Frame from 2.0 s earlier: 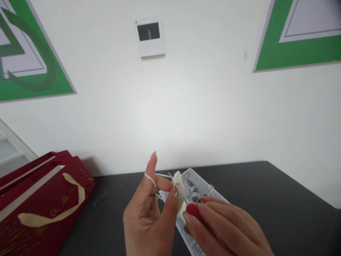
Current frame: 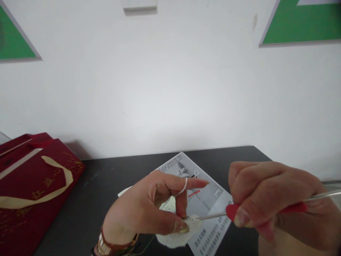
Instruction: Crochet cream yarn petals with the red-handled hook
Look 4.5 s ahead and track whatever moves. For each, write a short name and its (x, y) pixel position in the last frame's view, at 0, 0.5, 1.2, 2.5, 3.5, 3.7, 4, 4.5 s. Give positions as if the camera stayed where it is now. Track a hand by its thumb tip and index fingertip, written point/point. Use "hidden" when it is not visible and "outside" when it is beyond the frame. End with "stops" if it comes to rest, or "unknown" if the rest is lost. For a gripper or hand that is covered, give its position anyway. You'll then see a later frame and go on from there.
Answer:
red-handled crochet hook: (269, 208) (261, 178) (216, 159) (208, 159) (217, 154) (217, 155) (218, 157) (222, 157)
cream crochet petal on green wire: (179, 233) (182, 234) (179, 188) (184, 191) (182, 192) (174, 192) (171, 197) (170, 201)
left hand: (193, 236)/(208, 184) (193, 232)/(207, 186) (187, 181)/(186, 155) (193, 175)/(182, 152) (185, 182)/(186, 188) (184, 184)/(188, 187) (184, 189)/(189, 195) (187, 191)/(194, 201)
right hand: (281, 227)/(243, 230) (241, 189)/(234, 196) (211, 148)/(206, 162) (204, 148)/(198, 159) (210, 146)/(210, 156) (211, 145)/(210, 155) (212, 147)/(213, 158) (216, 149)/(219, 160)

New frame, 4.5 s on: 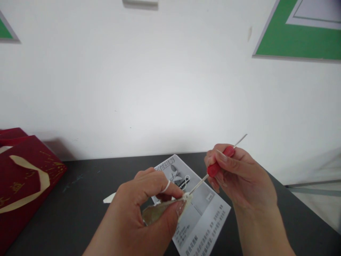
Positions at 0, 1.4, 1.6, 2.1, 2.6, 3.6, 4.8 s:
red-handled crochet hook: (221, 161) (198, 157) (198, 159) (206, 160) (209, 158) (217, 172) (226, 171)
cream crochet petal on green wire: (164, 210) (165, 183) (164, 187) (175, 182) (175, 176) (170, 183) (155, 197)
left hand: (183, 198)/(190, 209) (177, 177)/(184, 172) (174, 176)/(180, 162) (181, 171)/(171, 148) (183, 168)/(174, 149) (178, 170)/(171, 146) (174, 195)/(159, 203)
right hand: (215, 152)/(217, 164) (194, 148)/(190, 159) (194, 148)/(189, 162) (200, 153)/(191, 159) (204, 150)/(197, 158) (198, 174)/(196, 171) (213, 176)/(210, 175)

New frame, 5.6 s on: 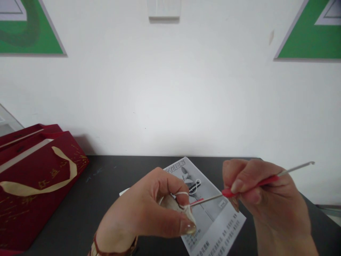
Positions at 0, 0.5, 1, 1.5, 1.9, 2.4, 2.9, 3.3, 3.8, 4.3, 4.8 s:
red-handled crochet hook: (255, 184) (257, 193) (253, 194) (206, 164) (202, 168) (207, 166) (217, 164) (239, 166) (236, 154) (232, 177) (226, 171)
cream crochet petal on green wire: (177, 209) (179, 221) (181, 229) (171, 195) (177, 184) (186, 180) (192, 188) (219, 209) (209, 171) (183, 165) (179, 168)
left hand: (195, 232)/(182, 210) outside/(186, 218) outside/(187, 233) (190, 206)/(182, 209) (196, 186)/(188, 190) (194, 181)/(196, 158) (183, 173)/(184, 178) (178, 181)/(164, 192) (174, 155)/(178, 157) (199, 160)/(167, 139) (199, 162)/(159, 133)
right hand: (250, 198)/(239, 191) (256, 206)/(246, 201) (259, 207)/(245, 204) (202, 157)/(200, 167) (197, 159)/(194, 166) (201, 160)/(197, 164) (200, 175)/(202, 166) (225, 181)/(224, 170) (228, 154)/(225, 149) (208, 167)/(216, 164) (217, 165)/(210, 165)

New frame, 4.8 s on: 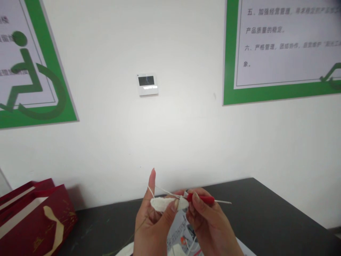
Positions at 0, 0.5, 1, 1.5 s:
red-handled crochet hook: (200, 199) (198, 199) (200, 194) (211, 209)
cream crochet petal on green wire: (168, 204) (161, 205) (161, 205) (163, 210)
left hand: (179, 195)/(151, 174) (178, 196)/(150, 173) (178, 197)/(145, 175) (178, 199)/(143, 180)
right hand: (193, 195)/(190, 196) (192, 195)/(187, 195) (194, 191)/(191, 191) (192, 209)/(191, 205)

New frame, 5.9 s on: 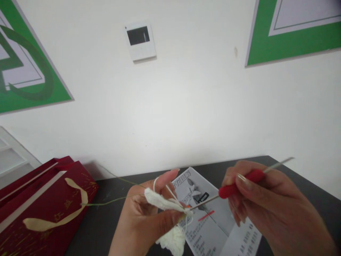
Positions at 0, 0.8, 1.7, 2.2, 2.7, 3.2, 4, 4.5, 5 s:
red-handled crochet hook: (241, 183) (212, 176) (216, 178) (221, 177) (214, 178) (208, 179) (210, 179) (214, 176) (217, 177)
cream crochet petal on green wire: (164, 203) (155, 199) (162, 201) (165, 203) (166, 198) (155, 198) (168, 197) (168, 200) (168, 202)
left hand: (191, 210)/(178, 174) (178, 196)/(171, 173) (182, 206)/(175, 178) (182, 207)/(176, 178) (182, 199)/(178, 176) (180, 191)/(162, 162) (190, 197)/(178, 173) unknown
right hand: (232, 183)/(231, 197) (207, 166)/(203, 177) (211, 170)/(210, 182) (214, 169)/(213, 179) (208, 169)/(208, 180) (204, 170)/(201, 182) (205, 167)/(203, 180) (209, 165)/(209, 178) (212, 167)/(212, 179)

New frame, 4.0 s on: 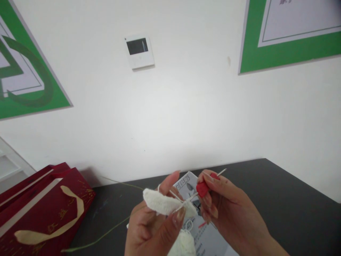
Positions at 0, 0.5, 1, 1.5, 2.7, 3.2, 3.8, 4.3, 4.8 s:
red-handled crochet hook: (207, 185) (210, 181) (214, 182) (219, 184) (234, 185) (225, 183) (204, 181) (203, 190) (199, 190)
cream crochet petal on green wire: (166, 204) (166, 207) (166, 209) (171, 213) (170, 204) (167, 205) (161, 200) (165, 203) (165, 211)
right hand: (202, 173)/(200, 186) (206, 171)/(206, 184) (208, 172)/(210, 185) (213, 174)/(216, 184) (226, 179)/(228, 189) (218, 174)/(221, 185) (201, 172)/(197, 181) (192, 195)/(197, 190) (181, 196)/(185, 188)

